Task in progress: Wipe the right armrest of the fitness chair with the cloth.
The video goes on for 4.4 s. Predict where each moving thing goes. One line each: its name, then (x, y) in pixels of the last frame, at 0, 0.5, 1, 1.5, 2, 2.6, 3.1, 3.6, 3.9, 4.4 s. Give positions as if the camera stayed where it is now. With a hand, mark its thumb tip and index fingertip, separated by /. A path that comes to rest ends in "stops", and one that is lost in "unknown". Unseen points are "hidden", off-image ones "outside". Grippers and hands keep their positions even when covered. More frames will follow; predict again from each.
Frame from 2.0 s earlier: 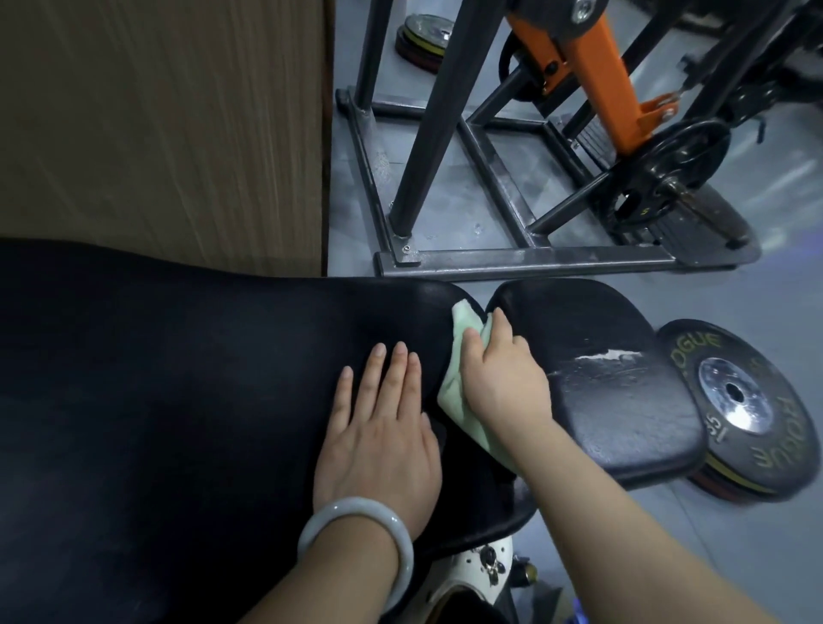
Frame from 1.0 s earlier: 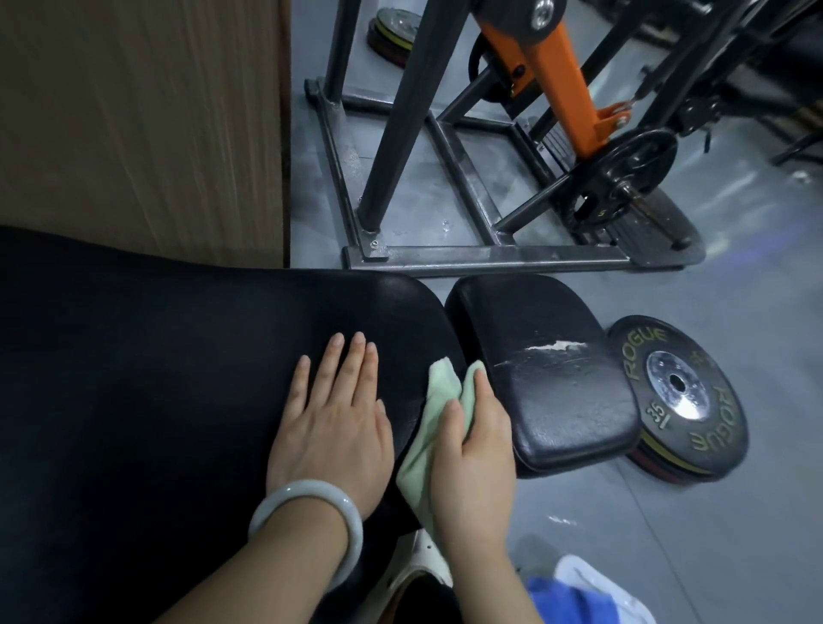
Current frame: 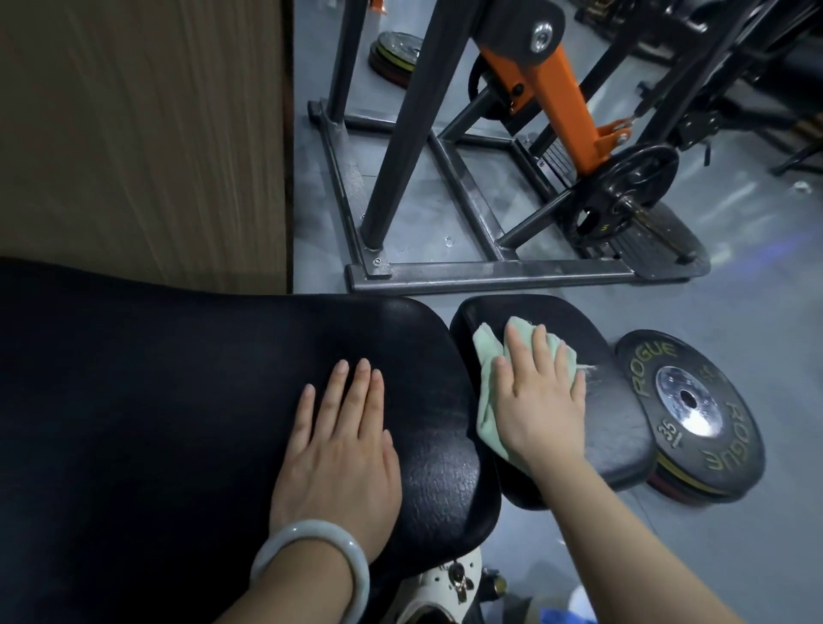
light green cloth: (504, 380) (490, 357) (489, 352) (498, 337) (493, 350) (499, 340) (488, 310) (499, 339) (490, 308) (492, 315)
right hand: (505, 356)/(516, 320) (478, 337)/(487, 300) (473, 341)/(496, 290) (473, 329)/(512, 294) (474, 339)/(508, 290) (474, 328)/(521, 291) (451, 314)/(504, 274) (469, 333)/(519, 296) (454, 303)/(497, 272) (457, 314)/(499, 278)

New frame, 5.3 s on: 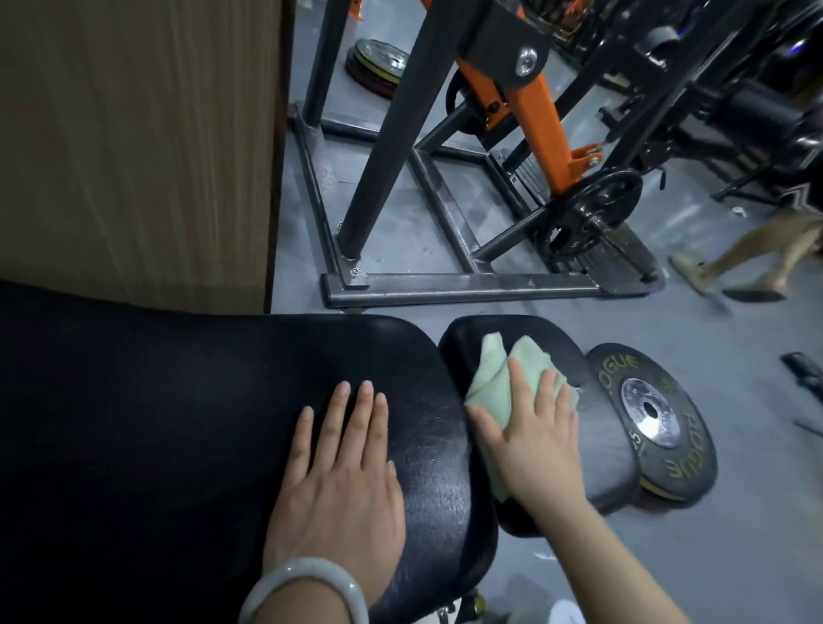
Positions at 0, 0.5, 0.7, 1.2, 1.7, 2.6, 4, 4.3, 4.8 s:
light green cloth: (508, 396) (517, 421) (498, 372) (500, 377) (519, 424) (558, 479) (577, 482) (606, 460) (591, 423)
right hand: (476, 399)/(522, 350) (485, 426)/(534, 375) (467, 369)/(511, 327) (468, 377)/(510, 334) (482, 426)/(530, 378) (512, 481)/(584, 458) (572, 462)/(632, 511) (607, 434)/(659, 469) (589, 406)/(626, 384)

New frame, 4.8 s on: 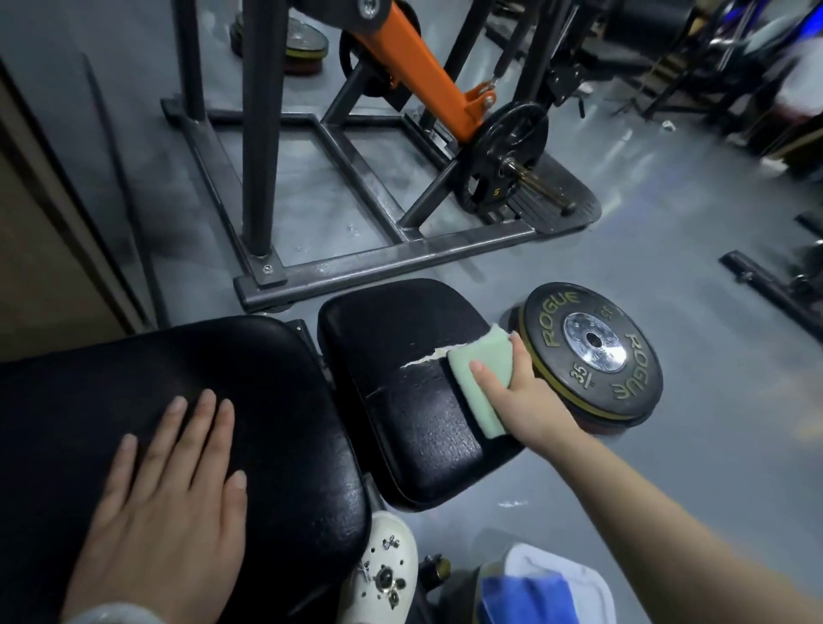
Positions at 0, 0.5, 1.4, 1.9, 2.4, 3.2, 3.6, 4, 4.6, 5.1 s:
light green cloth: (484, 376) (469, 353) (480, 371) (462, 348) (456, 334) (422, 310) (409, 317) (390, 326) (412, 314) (407, 314)
left hand: (238, 470)/(228, 410) (239, 455)/(222, 409) (233, 467)/(216, 410) (232, 471)/(217, 409) (235, 458)/(221, 413) (245, 454)/(223, 414) stops
right hand: (473, 360)/(516, 327) (456, 355)/(465, 291) (465, 368)/(483, 308) (451, 349)/(465, 285) (454, 346)/(444, 277) (433, 324)/(399, 255) (395, 287)/(368, 283) (360, 303)/(323, 284) (399, 313)/(349, 286) (389, 311)/(339, 285)

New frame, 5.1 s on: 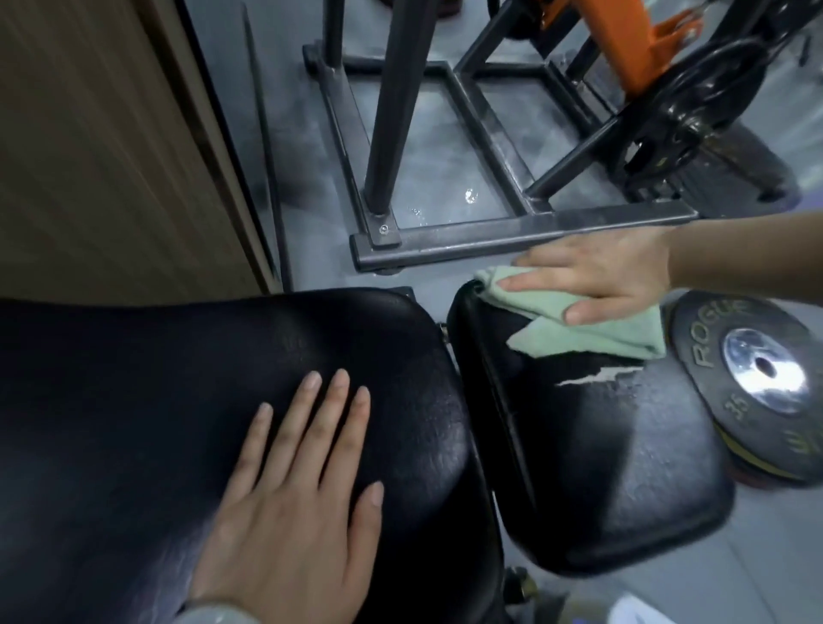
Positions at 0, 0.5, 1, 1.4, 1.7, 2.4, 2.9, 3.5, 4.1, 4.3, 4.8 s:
light green cloth: (572, 319) (571, 325) (598, 326) (593, 323) (621, 343) (551, 322) (544, 328) (526, 328) (551, 356) (590, 385) (566, 333)
left hand: (369, 467)/(347, 394) (366, 484)/(352, 394) (371, 465)/(354, 392) (371, 466)/(354, 393) (370, 466)/(356, 389) (366, 493)/(360, 397) stops
right hand: (547, 311)/(487, 269) (542, 299)/(499, 257) (590, 295)/(563, 245) (573, 276)/(565, 223) (595, 297)/(571, 250) (518, 304)/(467, 259) (501, 316)/(447, 276) (478, 312)/(434, 286) (538, 327)/(515, 262) (568, 355)/(546, 287) (530, 321)/(523, 283)

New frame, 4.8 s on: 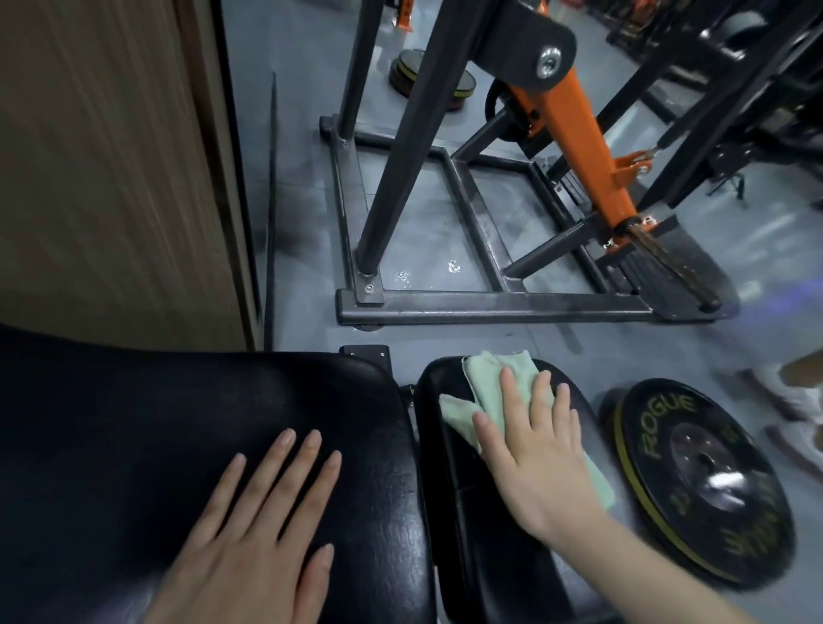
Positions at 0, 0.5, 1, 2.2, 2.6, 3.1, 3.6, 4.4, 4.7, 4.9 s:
light green cloth: (514, 418) (519, 392) (493, 389) (510, 409) (508, 371) (508, 399) (496, 389) (450, 402) (461, 393) (499, 383)
right hand: (483, 405)/(483, 367) (481, 371)/(461, 344) (489, 361)/(452, 343) (510, 420)/(492, 370) (489, 358)/(508, 330) (494, 415)/(495, 341) (486, 381)/(470, 342) (445, 430)/(420, 390) (448, 401)/(437, 355) (484, 400)/(480, 342)

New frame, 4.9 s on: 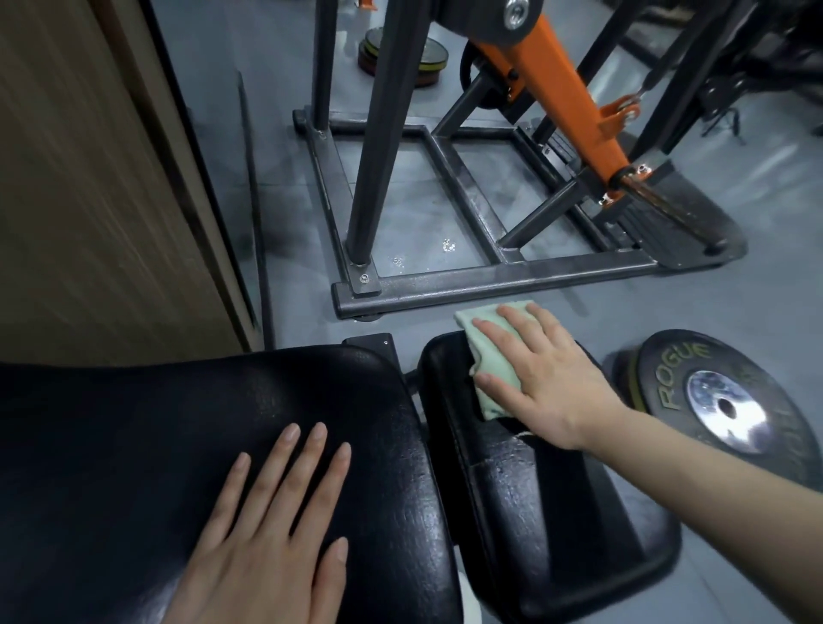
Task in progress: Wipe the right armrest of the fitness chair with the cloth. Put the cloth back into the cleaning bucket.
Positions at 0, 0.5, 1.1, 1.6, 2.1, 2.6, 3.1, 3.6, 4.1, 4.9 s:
light green cloth: (502, 354) (589, 418) (520, 488) (354, 488) outside outside hidden hidden hidden hidden
left hand: (333, 544)/(337, 445) (335, 543)/(338, 447) (339, 530)/(339, 452) (230, 542)/(287, 419) outside outside unknown
right hand: (486, 373)/(477, 314) (544, 440)/(564, 372) (503, 504)/(475, 452) (284, 540)/(309, 439) outside outside unknown

